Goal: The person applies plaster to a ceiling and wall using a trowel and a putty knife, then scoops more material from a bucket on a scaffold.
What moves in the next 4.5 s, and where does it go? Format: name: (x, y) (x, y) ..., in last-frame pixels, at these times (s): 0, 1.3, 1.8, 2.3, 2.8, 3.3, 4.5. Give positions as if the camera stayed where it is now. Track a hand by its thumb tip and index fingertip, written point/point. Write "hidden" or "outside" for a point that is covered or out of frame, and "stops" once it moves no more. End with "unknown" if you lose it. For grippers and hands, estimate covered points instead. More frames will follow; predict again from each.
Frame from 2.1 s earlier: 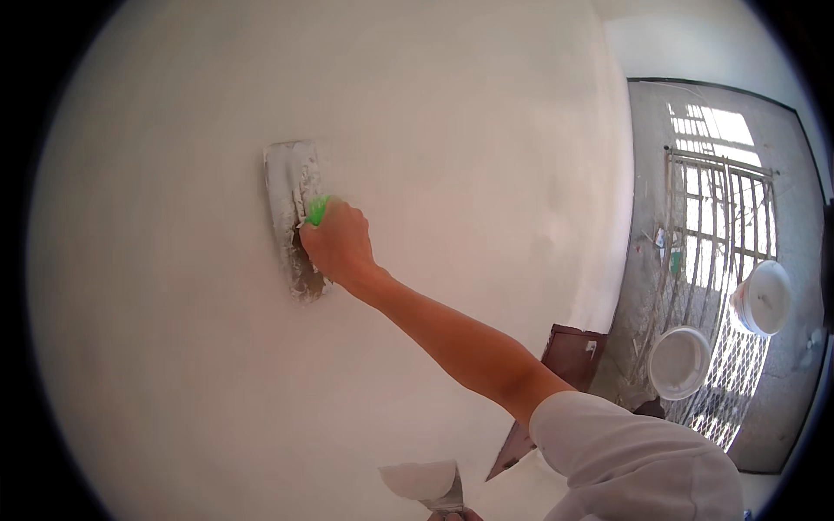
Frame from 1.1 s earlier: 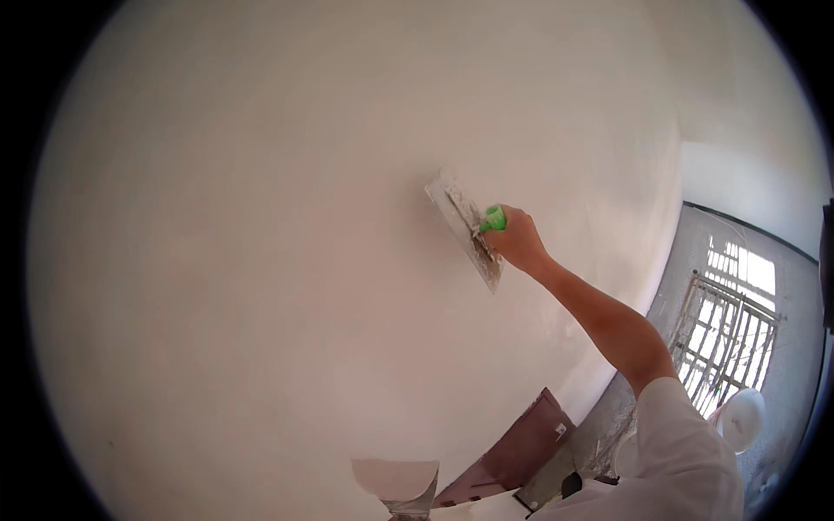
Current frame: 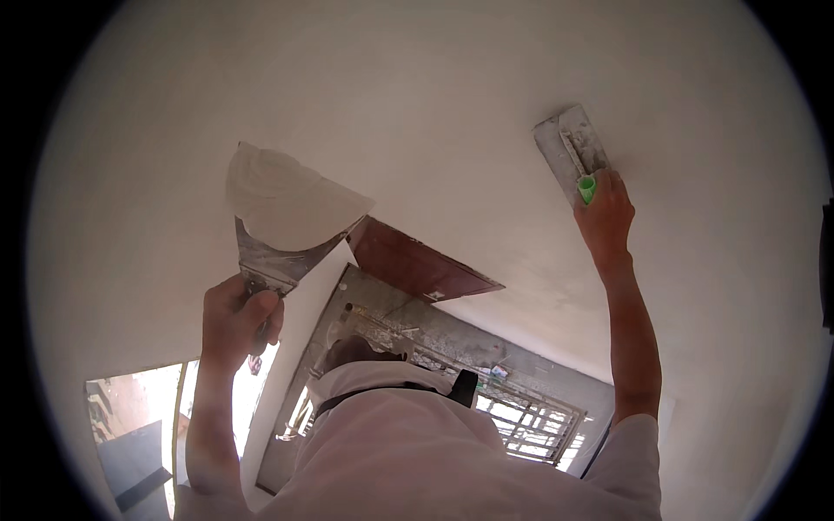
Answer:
steel trowel with green handle: (576, 162) (512, 52) (382, 148) (416, 194) (623, 224) (514, 61) (246, 223)
wide putty knife with dark handle: (280, 254) (202, 304) (193, 333) (205, 303) (192, 249) (193, 279) (157, 272)
left hand: (272, 297)/(274, 309) (202, 331)/(204, 334) (195, 357)/(198, 360) (208, 322)/(212, 328) (193, 272)/(196, 286) (195, 314)/(197, 320) (180, 352)/(149, 324)
right hand: (585, 190)/(595, 183) (518, 74)/(530, 72) (386, 166)/(388, 155) (427, 211)/(436, 207) (625, 229)/(632, 226) (503, 88)/(511, 89) (245, 254)/(240, 262)

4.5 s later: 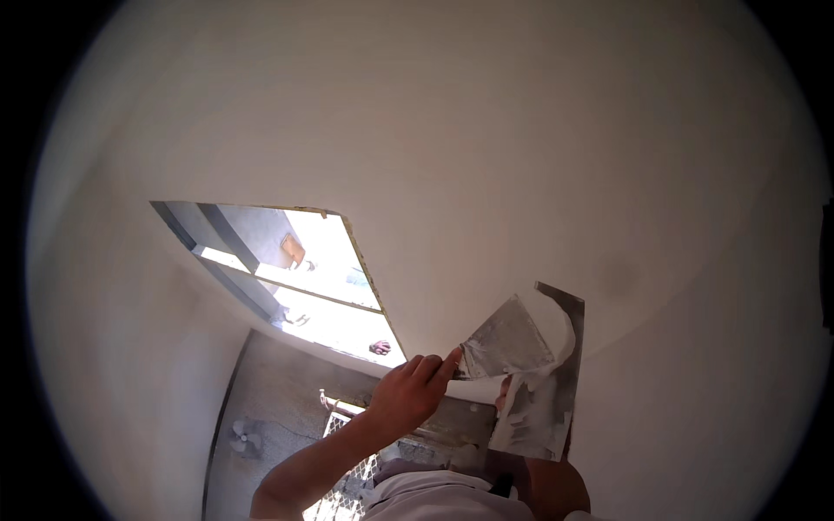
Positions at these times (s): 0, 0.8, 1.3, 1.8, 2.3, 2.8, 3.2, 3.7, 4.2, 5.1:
steel trowel with green handle: (545, 378) (544, 151) (304, 104) (333, 242) (492, 331) (526, 171) (334, 157) (358, 194) (497, 125) (371, 224)
wide putty knife with dark handle: (498, 346) (326, 371) (319, 335) (322, 363) (449, 306) (338, 371) (312, 368) (322, 366) (332, 364) (317, 378)
left hand: (433, 384)/(450, 351) (324, 404)/(325, 410) (312, 374)/(314, 378) (309, 397)/(311, 409) (396, 338)/(403, 316) (324, 404)/(325, 390) (303, 404)/(301, 390) (283, 435)/(283, 427) (327, 400)/(330, 400) (314, 413)/(316, 423)
right hand: (520, 390)/(509, 382) (548, 157)/(556, 146) (299, 122)/(312, 116) (322, 258)/(326, 239) (501, 326)/(490, 315) (525, 185)/(530, 186) (336, 178)/(343, 170) (369, 205)/(381, 199) (498, 137)/(507, 141) (384, 232)/(396, 228)

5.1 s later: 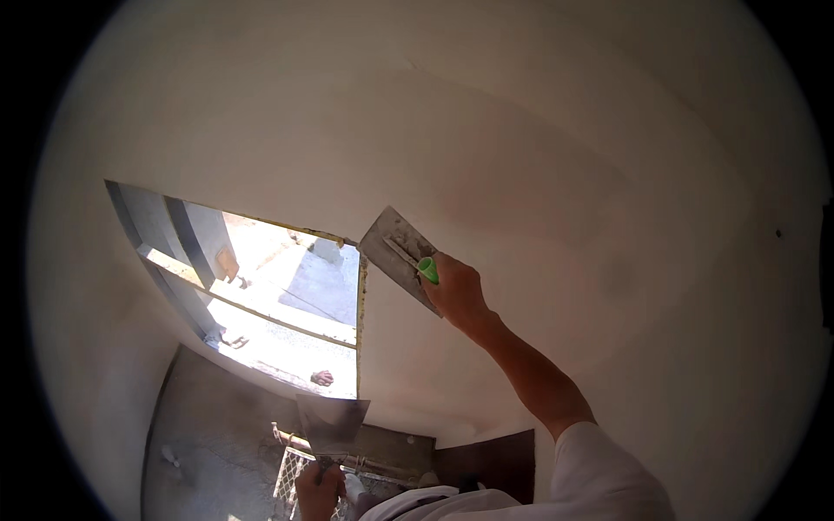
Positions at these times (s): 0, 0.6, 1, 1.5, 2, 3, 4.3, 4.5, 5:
steel trowel with green handle: (408, 260) (459, 201) (370, 253) (567, 223) (319, 182) (384, 431) outside outside outside
wide putty knife with dark handle: (331, 430) (343, 421) (318, 434) (336, 436) (301, 441) (343, 500) outside outside outside
left hand: (334, 470)/(336, 481) (354, 472)/(352, 477) (319, 474)/(325, 478) (341, 480)/(345, 488) (307, 480)/(310, 487) (370, 520)/outside outside outside outside
right hand: (423, 271)/(436, 268) (463, 226)/(477, 224) (373, 266)/(381, 258) (569, 228)/(571, 231) (318, 202)/(331, 190) (368, 431)/(367, 433) outside outside outside

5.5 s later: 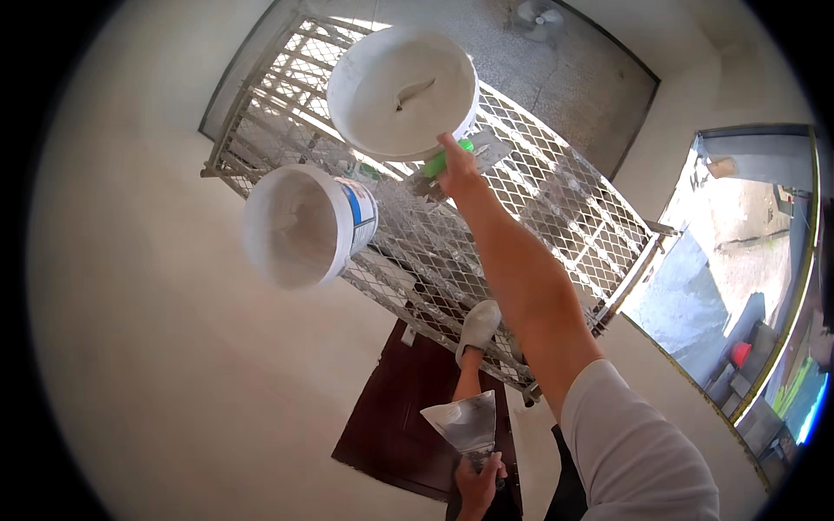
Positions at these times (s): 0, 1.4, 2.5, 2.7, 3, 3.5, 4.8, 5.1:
steel trowel with green handle: (456, 164) (593, 332) (655, 450) (691, 519) hidden outside hidden hidden
wide putty knife with dark handle: (468, 429) (498, 265) (694, 516) hidden hidden hidden hidden hidden
white bucket of plaster: (401, 94) (519, 222) (519, 222) (519, 222) hidden hidden hidden hidden
left hand: (494, 454)/(491, 458) (498, 273)/(496, 284) outside/(732, 494) unknown
right hand: (431, 154)/(442, 129) (593, 327)/(585, 328) (659, 439)/(639, 418) outside/(693, 508) unknown

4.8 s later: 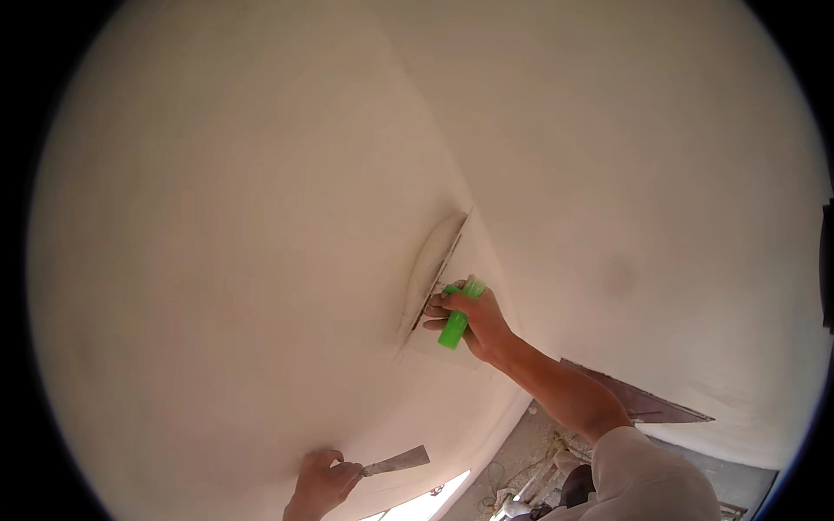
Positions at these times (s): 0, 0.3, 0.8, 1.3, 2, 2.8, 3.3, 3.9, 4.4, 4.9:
steel trowel with green handle: (439, 280) (322, 145) (531, 289) (514, 388) (553, 429) (467, 247) (459, 231) (479, 234) (511, 213) (504, 266)
wide putty knife with dark handle: (394, 462) (404, 466) (467, 448) (476, 409) (490, 415) (408, 397) (409, 392) (421, 400) (402, 364) (343, 418)
left hand: (356, 475)/(358, 474) (373, 482)/(370, 478) (468, 481)/(465, 481) (472, 438)/(482, 433) (494, 444)/(485, 442) (415, 426)/(406, 424) (411, 417)/(402, 416) (438, 424)/(432, 419) (423, 404)/(426, 399) (355, 489)/(373, 483)
right hand: (444, 299)/(445, 293) (340, 139)/(343, 138) (535, 305)/(511, 269) (518, 390)/(503, 381) (564, 431)/(546, 424) (490, 242)/(492, 231) (478, 232)/(483, 210) (498, 237)/(504, 220) (522, 226)/(533, 214) (523, 277)/(523, 264)

